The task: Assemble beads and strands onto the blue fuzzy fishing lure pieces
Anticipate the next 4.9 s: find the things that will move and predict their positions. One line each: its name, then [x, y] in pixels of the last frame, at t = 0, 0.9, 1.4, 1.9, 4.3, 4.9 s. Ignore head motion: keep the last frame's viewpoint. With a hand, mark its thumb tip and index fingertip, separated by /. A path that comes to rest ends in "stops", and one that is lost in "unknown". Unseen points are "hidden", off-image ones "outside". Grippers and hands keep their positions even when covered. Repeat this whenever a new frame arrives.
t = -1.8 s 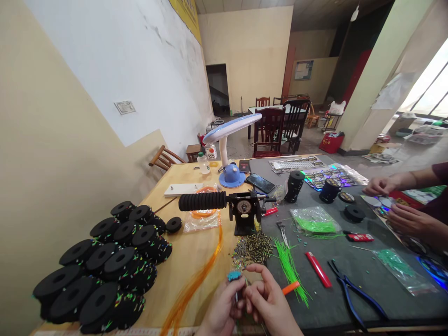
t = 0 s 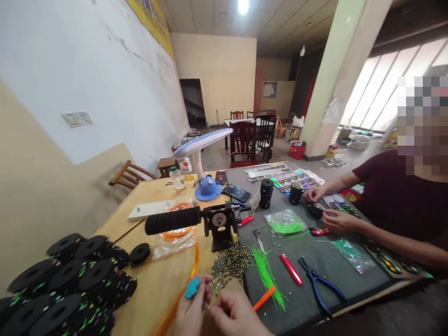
blue fuzzy lure piece: [193, 287] [185, 278] [181, 273] [184, 273] [240, 254] [217, 288]
right hand: [211, 313]/[219, 318] [215, 290]/[218, 301] [206, 291]/[208, 304] [208, 297]/[209, 307] [250, 302]/[249, 310] [241, 293]/[243, 303]

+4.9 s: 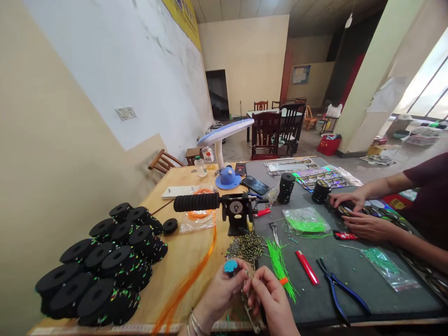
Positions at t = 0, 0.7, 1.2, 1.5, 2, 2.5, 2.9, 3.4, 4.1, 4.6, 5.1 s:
blue fuzzy lure piece: [230, 267] [229, 267] [229, 268] [229, 269] [224, 269] [219, 268] [223, 271] [229, 281] [224, 276] [224, 276] [228, 281]
right hand: [252, 276]/[253, 286] [250, 276]/[251, 288] [250, 275]/[252, 287] [250, 275]/[253, 287] [246, 275]/[250, 282] [243, 274]/[243, 279] [241, 267]/[244, 272] [245, 264]/[249, 271] [246, 276]/[251, 287] stops

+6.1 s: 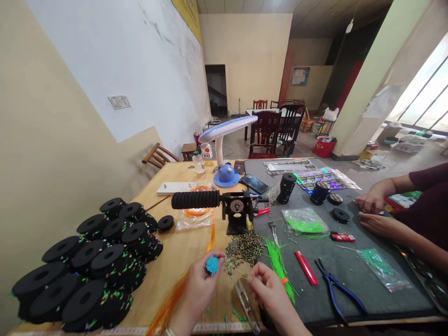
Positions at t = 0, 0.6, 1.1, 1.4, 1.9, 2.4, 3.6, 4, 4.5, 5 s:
blue fuzzy lure piece: [212, 265] [227, 279] [224, 278] [225, 280] [218, 276] [225, 286] [221, 277] [212, 274] stops
orange-handled needle tool: [283, 281] [283, 281] [283, 281] [283, 281] [283, 281] [283, 281] [283, 281] [266, 293] [263, 280] [247, 282]
left hand: [224, 259]/[224, 261] [242, 278]/[243, 274] [242, 281]/[241, 273] [242, 279]/[240, 278] [239, 275]/[234, 282] [240, 279]/[240, 283] [241, 276]/[236, 280] [232, 272]/[230, 277] stops
right hand: [248, 278]/[252, 282] [247, 270]/[248, 272] [244, 279]/[246, 289] [247, 280]/[247, 291] [255, 274]/[255, 284] [244, 278]/[244, 293] [242, 276]/[244, 286] [270, 287]/[266, 285] [261, 280]/[260, 282] [246, 284]/[242, 284]

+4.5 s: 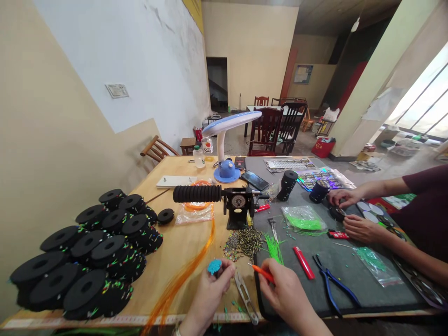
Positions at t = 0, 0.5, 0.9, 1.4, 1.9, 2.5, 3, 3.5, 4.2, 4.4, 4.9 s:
blue fuzzy lure piece: [215, 267] [214, 268] [218, 267] [221, 273] [229, 280] [221, 263] [232, 279] [222, 270] [224, 270] [224, 273] [233, 295]
orange-handled needle tool: [264, 273] [249, 275] [249, 279] [247, 273] [249, 276] [248, 278] [249, 279] [251, 279] [254, 281] [253, 279] [274, 301]
left hand: [237, 264]/[233, 271] [235, 262]/[232, 268] [239, 266]/[236, 271] [241, 269]/[238, 276] [240, 271]/[240, 276] [240, 265]/[234, 270] [232, 274]/[238, 272] [238, 266]/[236, 270] [241, 267]/[237, 273] [243, 270]/[239, 275] [250, 290]/[250, 280]
right hand: [262, 273]/[260, 275] [247, 277]/[243, 277] [247, 280]/[240, 278] [248, 276]/[241, 271] [246, 279]/[239, 276] [250, 285]/[238, 280] [247, 279]/[238, 276] [246, 275]/[244, 284] [248, 278]/[248, 289] [250, 278]/[248, 288] [262, 295]/[261, 304]

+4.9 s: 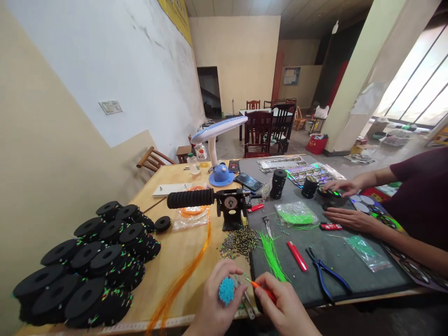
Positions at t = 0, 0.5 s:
blue fuzzy lure piece: [227, 290] [232, 298]
left hand: [243, 284]/[243, 276] [247, 295]/[250, 297]
right hand: [255, 289]/[255, 298] [257, 299]/[260, 310]

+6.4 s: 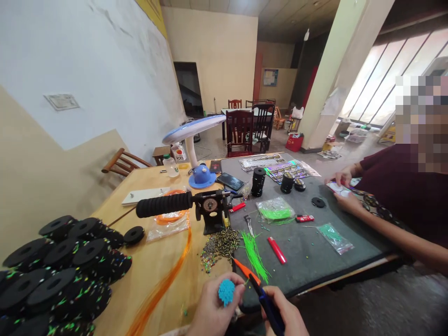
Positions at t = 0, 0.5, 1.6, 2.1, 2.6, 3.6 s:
blue fuzzy lure piece: [226, 291] [207, 292] [182, 292] [190, 290] [196, 293] hidden
blue-handled pliers: [274, 276] [294, 259] stops
metal thread snips: [229, 308] [229, 308] [227, 267] [221, 280] [216, 285] [222, 282]
left hand: [244, 286]/[243, 293] [229, 283]/[227, 290] [202, 278]/[204, 286] [208, 275]/[208, 284] [216, 281]/[212, 291] unknown

